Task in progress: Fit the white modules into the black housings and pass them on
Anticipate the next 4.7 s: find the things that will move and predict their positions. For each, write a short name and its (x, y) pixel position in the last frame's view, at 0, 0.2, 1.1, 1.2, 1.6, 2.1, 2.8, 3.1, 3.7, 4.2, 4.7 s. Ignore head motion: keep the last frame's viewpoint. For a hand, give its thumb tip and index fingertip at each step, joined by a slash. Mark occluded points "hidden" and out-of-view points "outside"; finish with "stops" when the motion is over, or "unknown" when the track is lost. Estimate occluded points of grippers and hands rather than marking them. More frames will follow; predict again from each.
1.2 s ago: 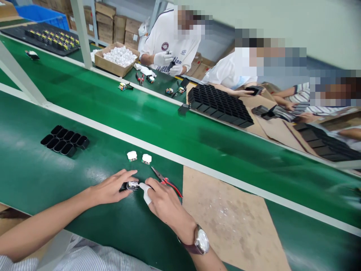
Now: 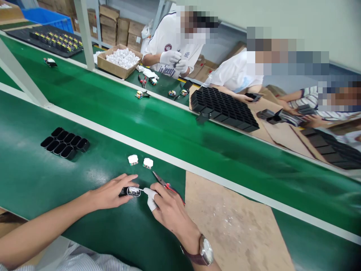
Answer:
metal tweezers: (145, 190) (144, 189) (143, 190) (143, 191) (144, 192) (145, 190) (144, 195) (144, 202) (145, 204) (147, 202) (151, 194)
right hand: (154, 195)/(151, 200) (155, 194)/(151, 198) (151, 193)/(148, 199) (150, 193)/(147, 199) (153, 198)/(150, 205) (154, 197)/(147, 192) (140, 199)/(133, 191) (138, 198)/(132, 187) (139, 198)/(132, 187) (141, 199)/(137, 186) (151, 203)/(151, 190)

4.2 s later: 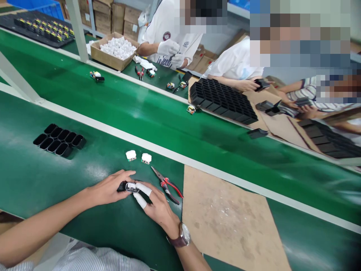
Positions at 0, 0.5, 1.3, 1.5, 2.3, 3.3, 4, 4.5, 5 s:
black housing with white module inside: (128, 187) (130, 191) (152, 213) (147, 211) (147, 200) (166, 170) (199, 143) stops
metal tweezers: (146, 197) (150, 190) (151, 194) (145, 198) (160, 194) (173, 207) stops
white module: hidden hidden (25, 82) (25, 82) (25, 82) (25, 82) (25, 82) (87, 103) (145, 169)
left hand: (128, 192)/(137, 172) (129, 193)/(137, 175) (133, 200)/(138, 182) (132, 197)/(137, 180) (130, 195)/(134, 190) (133, 156)/(131, 148) (118, 121)/(116, 107) (91, 102)/(87, 97) (131, 163)/(148, 152)
right hand: (139, 194)/(135, 183) (150, 198)/(149, 185) (157, 200)/(149, 193) (153, 205)/(146, 205) (168, 204)/(159, 197) (133, 201)/(128, 201) (133, 200)/(125, 199) (130, 200)/(125, 198) (129, 200)/(125, 198)

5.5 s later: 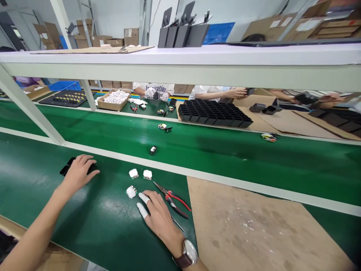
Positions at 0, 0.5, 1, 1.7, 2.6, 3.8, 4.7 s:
metal tweezers: (176, 223) (176, 223) (176, 223) (160, 203) (162, 199) stops
white module: (131, 192) (132, 194) (137, 197) (136, 193) (138, 200) stops
black housing: hidden (89, 166) (122, 188) (124, 187) stops
left hand: (101, 170)/(99, 164) (95, 169)/(92, 172) (126, 188)/(125, 189) (130, 200)/(135, 190) (130, 200)/(134, 195) (133, 202)/(134, 199) (133, 203)/(133, 199)
right hand: (142, 203)/(139, 196) (138, 200)/(131, 195) (138, 201)/(133, 187) (165, 213)/(161, 208) (138, 204)/(137, 197) (139, 215)/(137, 198) (141, 213)/(138, 202)

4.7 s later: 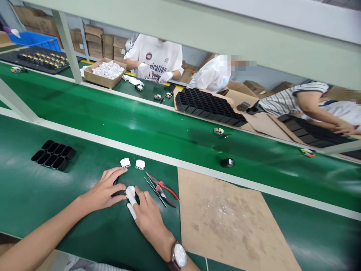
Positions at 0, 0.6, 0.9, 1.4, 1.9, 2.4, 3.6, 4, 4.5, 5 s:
white module: (130, 192) (129, 189) (131, 186) (126, 188) (126, 189) (127, 186) (125, 187) (125, 187) (125, 184) (122, 178)
black housing: (115, 181) (115, 181) (119, 185) (120, 187) (120, 190) (121, 190) (121, 187) (122, 187) (123, 185) (120, 178)
left hand: (124, 194)/(124, 191) (114, 190)/(120, 164) (121, 189)/(126, 170) (121, 191)/(125, 171) (121, 192)/(125, 171) (124, 197)/(128, 171) (121, 194)/(124, 196) (121, 195)/(125, 196) (122, 195)/(125, 196) (116, 172)/(116, 175)
right hand: (132, 203)/(129, 192) (136, 196)/(133, 182) (137, 197)/(139, 178) (133, 200)/(136, 181) (131, 197)/(134, 176) (132, 201)/(126, 193) (131, 198)/(126, 188) (133, 199)/(128, 188) (133, 199)/(129, 184) (128, 200)/(129, 180)

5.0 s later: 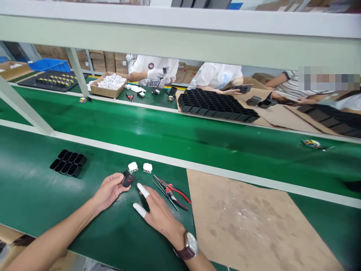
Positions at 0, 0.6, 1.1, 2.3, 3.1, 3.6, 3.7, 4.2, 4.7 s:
white module: (129, 176) (138, 177) (147, 179) (146, 137) stops
black housing: (127, 179) (137, 179) (145, 182) (146, 139) stops
white module: (133, 167) (133, 167) (133, 167) (139, 187) (140, 198) stops
black housing: hidden hidden hidden hidden (111, 175) (120, 177) (121, 178) (129, 180) (129, 180)
left hand: (125, 176)/(125, 179) (124, 172)/(123, 174) (126, 173)/(125, 174) (133, 190)/(144, 174) (115, 176)/(111, 181) (136, 201)/(134, 187) (138, 202)/(135, 190) (138, 200)/(137, 194) (137, 200)/(136, 194)
right hand: (138, 204)/(138, 184) (138, 203)/(134, 195) (140, 205)/(134, 198) (151, 201)/(145, 192) (142, 201)/(139, 185) (143, 209)/(144, 191) (143, 210)/(145, 191) (140, 212)/(142, 191) (143, 202)/(141, 182)

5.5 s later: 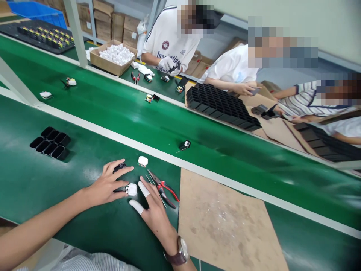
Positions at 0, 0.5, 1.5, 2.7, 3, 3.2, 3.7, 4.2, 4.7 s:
white module: (131, 190) (131, 190) (132, 189) (135, 188) (136, 187) (142, 191) (140, 194) (141, 192) (135, 194)
black housing: (120, 167) (120, 167) (120, 167) (115, 168) (114, 168) (121, 175) (121, 185) (123, 183) (125, 185)
left hand: (127, 192)/(128, 186) (127, 193)/(128, 186) (121, 188)/(127, 160) unknown
right hand: (135, 198)/(138, 180) (133, 199)/(131, 184) (138, 196)/(136, 182) (137, 192)/(137, 186) (133, 196)/(136, 188) (146, 194)/(146, 183) (145, 199)/(145, 185) (147, 199)/(149, 185) (141, 200)/(141, 185)

